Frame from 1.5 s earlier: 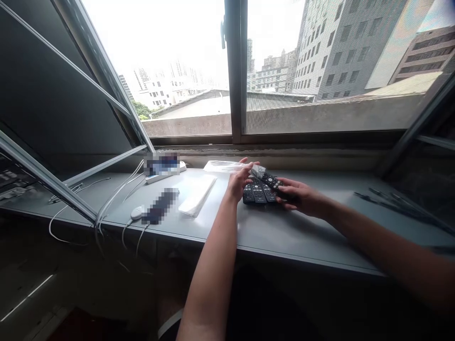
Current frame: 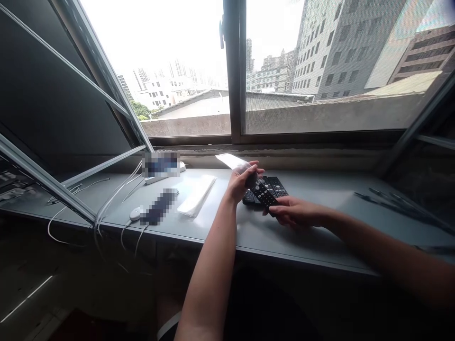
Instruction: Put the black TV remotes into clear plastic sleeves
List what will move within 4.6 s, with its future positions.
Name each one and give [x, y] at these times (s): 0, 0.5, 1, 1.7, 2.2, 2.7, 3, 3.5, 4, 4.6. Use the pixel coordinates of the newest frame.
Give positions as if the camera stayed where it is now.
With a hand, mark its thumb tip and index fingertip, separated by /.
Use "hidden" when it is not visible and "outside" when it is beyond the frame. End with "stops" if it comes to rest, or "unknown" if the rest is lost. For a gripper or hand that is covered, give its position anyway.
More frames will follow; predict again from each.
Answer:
black TV remote: [264, 193] [262, 182] [260, 184] [257, 189] [243, 172] [253, 165] [253, 164] [244, 170] [252, 172] [268, 177]
clear plastic sleeve: [236, 165] [248, 157] [249, 159] [239, 162] [238, 166] [252, 162] [252, 162] [243, 168] [251, 171] [267, 173]
left hand: [258, 165]/[258, 163] [267, 167]/[270, 166] [262, 162]/[262, 159] [250, 159]/[251, 155] [247, 158]/[247, 157] [265, 163]/[265, 164] [266, 164]/[267, 163] [246, 160]/[252, 159] [261, 166]/[268, 165] [280, 180]/[289, 182]
right hand: [269, 209]/[267, 215] [265, 199]/[269, 205] [264, 204]/[264, 204] [263, 208]/[263, 206] [269, 195]/[264, 188] [273, 190]/[265, 175] [275, 188]/[269, 171] [274, 190]/[269, 177] [279, 180]/[273, 182] [266, 200]/[265, 208]

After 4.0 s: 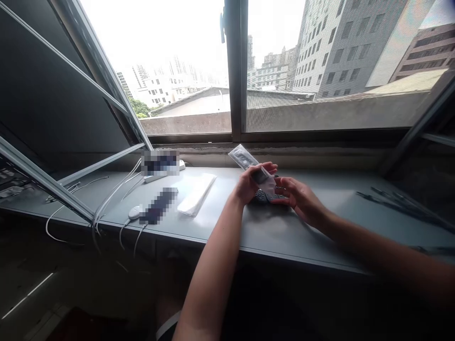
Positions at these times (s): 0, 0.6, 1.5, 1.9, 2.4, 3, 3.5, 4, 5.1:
black TV remote: [253, 170] [270, 176] [277, 188] [278, 186] [273, 182] [261, 173] [267, 176] [288, 174] [287, 189]
clear plastic sleeve: [252, 170] [268, 172] [279, 186] [281, 184] [276, 180] [261, 171] [266, 174] [287, 172] [287, 187]
left hand: [262, 165]/[270, 163] [282, 179]/[291, 181] [285, 180]/[300, 190] [284, 178]/[300, 188] [280, 175]/[288, 180] [271, 167]/[273, 162] [278, 175]/[277, 163] [247, 159]/[254, 159] [269, 181]/[269, 184]
right hand: [281, 179]/[275, 181] [267, 200]/[266, 207] [271, 208]/[269, 214] [273, 203]/[273, 208] [283, 188]/[278, 188] [276, 188]/[277, 168] [274, 192]/[278, 165] [289, 181]/[291, 162] [288, 195]/[286, 185]

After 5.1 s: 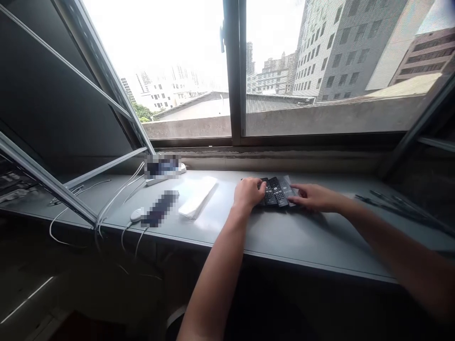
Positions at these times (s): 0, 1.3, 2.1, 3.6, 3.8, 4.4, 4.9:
clear plastic sleeve: hidden hidden hidden [213, 198] [213, 198] [212, 198] [277, 176]
left hand: [269, 184]/[268, 187] [269, 190]/[271, 189] [241, 179]/[232, 172] [237, 186]/[236, 188] [234, 186]/[236, 188] [234, 186]/[236, 186] [269, 176]/[270, 177]
right hand: [287, 198]/[285, 188] [285, 187]/[277, 179] [284, 189]/[277, 180] [278, 197]/[274, 196] [278, 197]/[274, 197] [278, 196]/[274, 197] [277, 194]/[277, 174]

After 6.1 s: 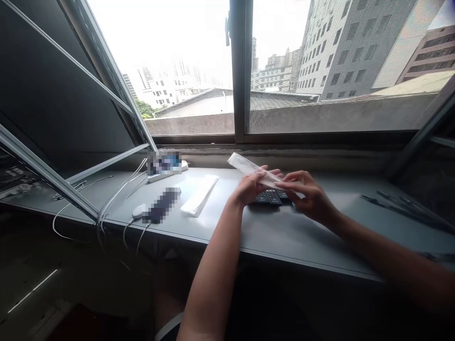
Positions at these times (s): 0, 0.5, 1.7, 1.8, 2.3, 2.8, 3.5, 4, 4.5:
clear plastic sleeve: [259, 174] [259, 172] [263, 181] [262, 181] [262, 182] [261, 183] [260, 173] [251, 173] [244, 172]
left hand: [266, 171]/[270, 165] [256, 164]/[258, 159] [233, 164]/[247, 158] [229, 164]/[243, 157] [228, 165]/[239, 160] [227, 166]/[237, 161] [273, 171]/[273, 168] [259, 167]/[256, 165] [257, 166]/[254, 164]
right hand: [285, 190]/[276, 183] [286, 189]/[276, 180] [276, 211]/[266, 192] [276, 211]/[267, 192] [276, 210]/[267, 185] [276, 211]/[268, 185] [276, 206]/[268, 182] [277, 204]/[268, 188] [281, 194]/[274, 181]

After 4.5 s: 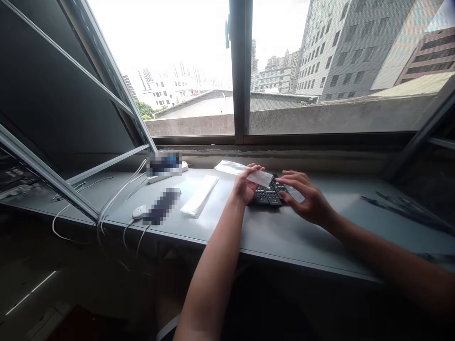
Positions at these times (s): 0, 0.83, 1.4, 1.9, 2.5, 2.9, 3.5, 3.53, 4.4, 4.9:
black TV remote: [280, 189] [280, 189] [281, 187] [283, 171] [279, 169] [283, 165] [293, 176] [295, 180] [296, 176] [292, 180]
right hand: [281, 195]/[273, 182] [275, 208]/[269, 191] [282, 196]/[273, 180] [302, 171]/[299, 169] [298, 179]/[293, 172] [300, 174]/[292, 168] [296, 180]/[286, 173] [295, 182]/[285, 174] [298, 174]/[287, 172] [294, 179]/[287, 175]

